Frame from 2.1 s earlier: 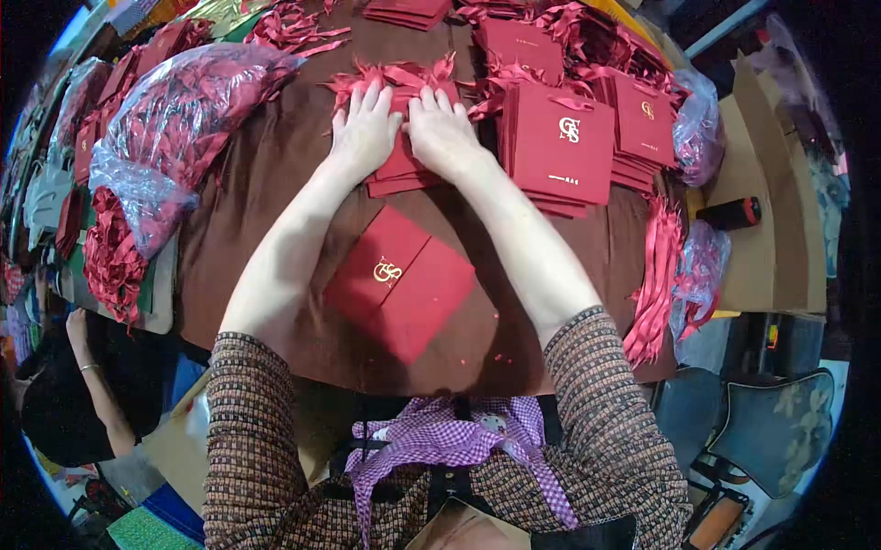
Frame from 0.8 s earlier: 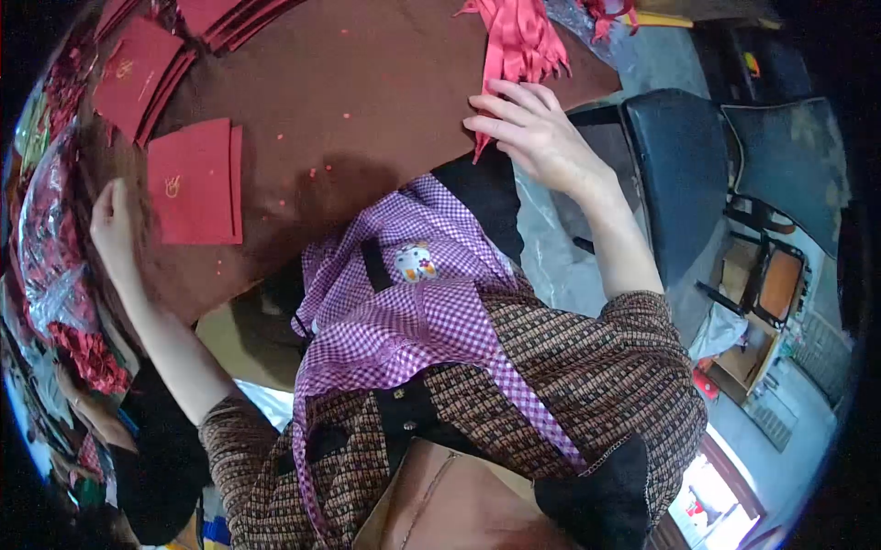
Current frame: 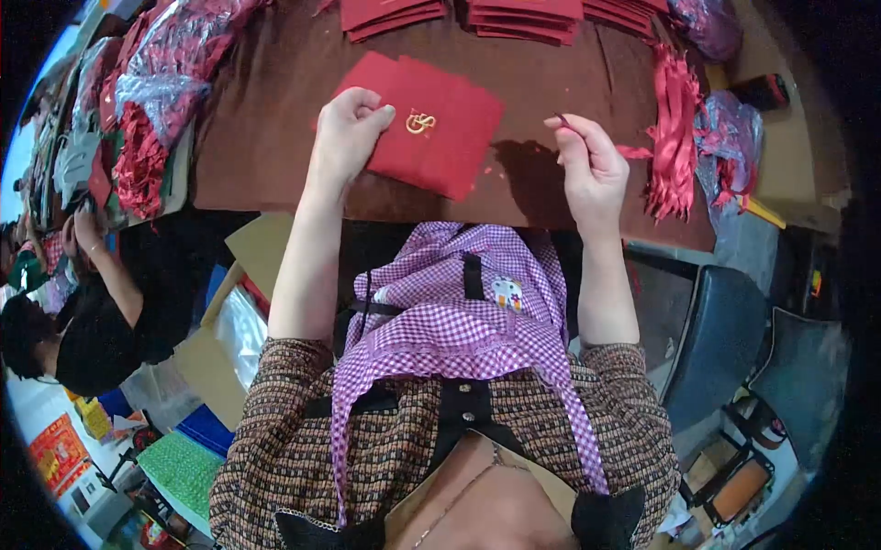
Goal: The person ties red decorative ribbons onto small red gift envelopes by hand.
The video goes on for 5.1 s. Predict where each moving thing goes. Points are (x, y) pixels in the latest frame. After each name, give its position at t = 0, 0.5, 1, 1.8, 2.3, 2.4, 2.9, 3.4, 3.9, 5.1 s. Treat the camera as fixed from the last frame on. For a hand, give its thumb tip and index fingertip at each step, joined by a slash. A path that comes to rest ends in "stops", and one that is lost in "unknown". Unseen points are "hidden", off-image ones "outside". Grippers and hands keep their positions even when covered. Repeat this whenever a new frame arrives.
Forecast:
red paper gift bag with gold logo: (435, 129) (507, 186) (503, 193) (498, 196) (490, 200) (487, 200) (493, 204) (495, 203) (504, 206) (516, 215)
red satin ribbon: (632, 151) (613, 153) (612, 153) (605, 154) (597, 154) (596, 154) (595, 154) (598, 151) (602, 155) (456, 136)
left hand: (388, 112)/(380, 106) (479, 162)/(480, 149) (484, 160)/(482, 145) (481, 162)/(485, 142) (480, 166)/(483, 143) (477, 165)/(476, 140) (483, 171)/(479, 143) (485, 168)/(484, 144) (478, 168)/(489, 150) (376, 105)/(378, 96)
right hand: (560, 130)/(555, 116) (538, 155)/(538, 146) (521, 159)/(523, 151) (500, 158)/(507, 160) (492, 159)/(503, 165) (490, 158)/(501, 168) (493, 161)/(501, 166) (495, 161)/(504, 156) (505, 163)/(510, 161) (521, 149)/(519, 144)

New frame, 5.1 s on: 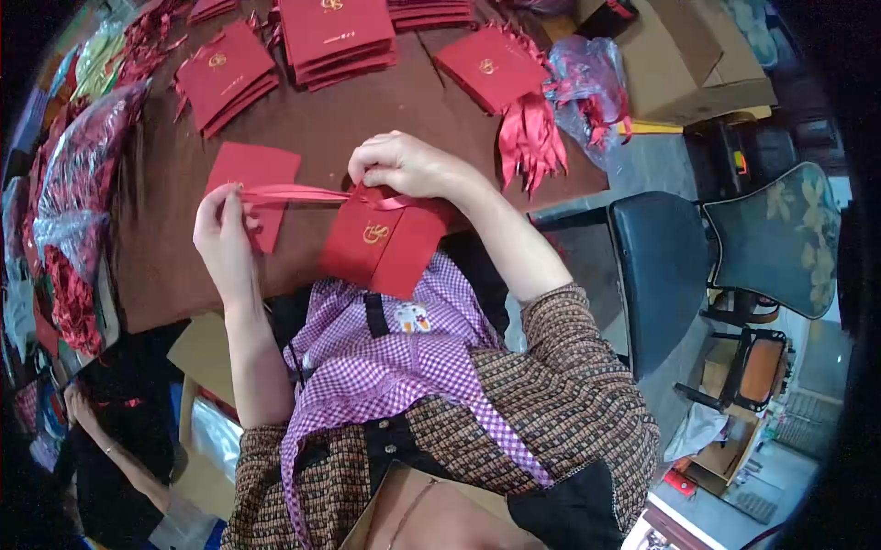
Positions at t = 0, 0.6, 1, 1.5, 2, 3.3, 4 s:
red paper gift bag with gold logo: (387, 242) (371, 211) (360, 203) (363, 206) (367, 202) (365, 188) (362, 186)
red satin ribbon: (310, 194) (339, 178) (323, 173) (328, 173) (300, 191) stops
left hand: (234, 194)/(234, 184) (311, 230)/(306, 229) (312, 230)/(309, 230) (313, 238)/(312, 229) (328, 234)/(325, 218) (336, 232)/(329, 219) (342, 237)/(337, 226)
right hand: (366, 182)/(362, 178) (397, 118)/(388, 106) (432, 133)/(433, 124) (391, 103)/(400, 104) (358, 215)/(349, 210) (356, 223)/(354, 212) (355, 225)/(356, 217)

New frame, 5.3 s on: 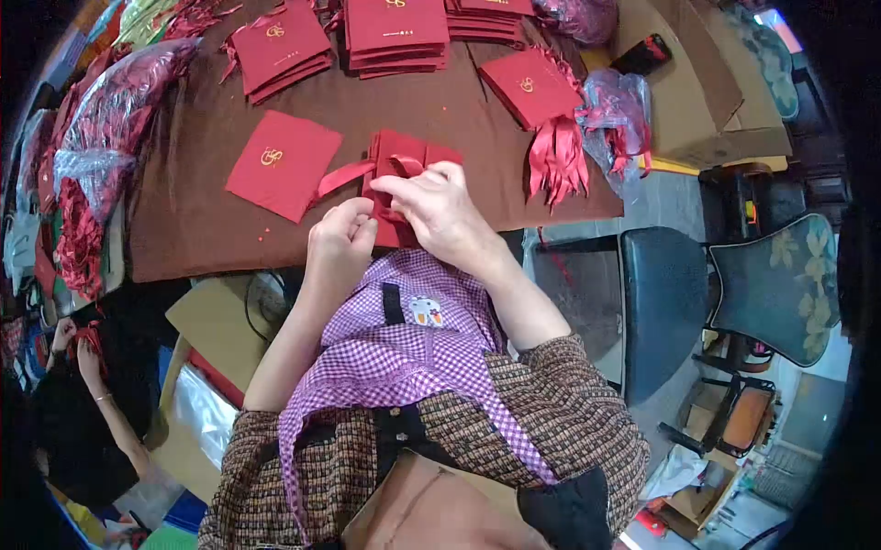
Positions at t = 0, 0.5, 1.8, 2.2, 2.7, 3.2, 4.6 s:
red paper gift bag with gold logo: (410, 186) (406, 200) (412, 268) (397, 224) (411, 205) (401, 206) (390, 192)
red satin ribbon: (354, 170) (357, 175) (347, 167) (385, 162) (329, 162) (341, 172) (336, 151)
red satin ribbon: hidden hidden hidden hidden (533, 160) (490, 163) (477, 139)
left hand: (368, 219)/(364, 205) (369, 220)/(371, 212) (371, 224)/(376, 196) (356, 205)/(351, 203) (362, 202)/(368, 192) (371, 196)/(371, 173) (367, 155)/(370, 139)
right hand: (399, 207)/(382, 187) (395, 209)/(390, 207) (406, 206)/(395, 206) (539, 192)/(522, 178) (540, 149)/(534, 139) (397, 178)/(398, 171) (385, 147)/(393, 145)

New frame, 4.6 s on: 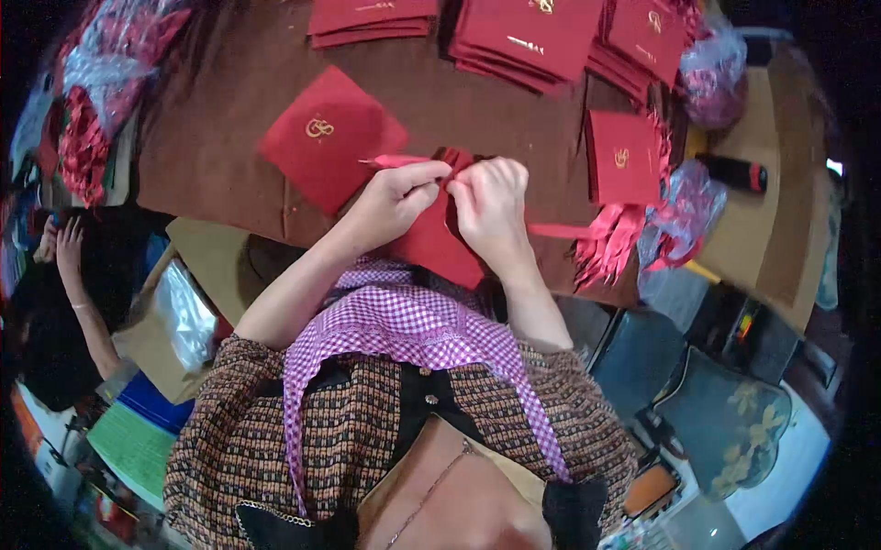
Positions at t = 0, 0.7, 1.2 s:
red paper gift bag with gold logo: (440, 236) (455, 261) (465, 261)
red satin ribbon: (399, 162) (433, 172) (445, 188)
red satin ribbon: (551, 230) (473, 225) (401, 172)
left hand: (431, 182)/(442, 161) (445, 219)/(450, 214) (358, 151)/(367, 156)
right hand: (454, 183)/(464, 186) (475, 209)/(473, 201) (492, 202)/(491, 201)

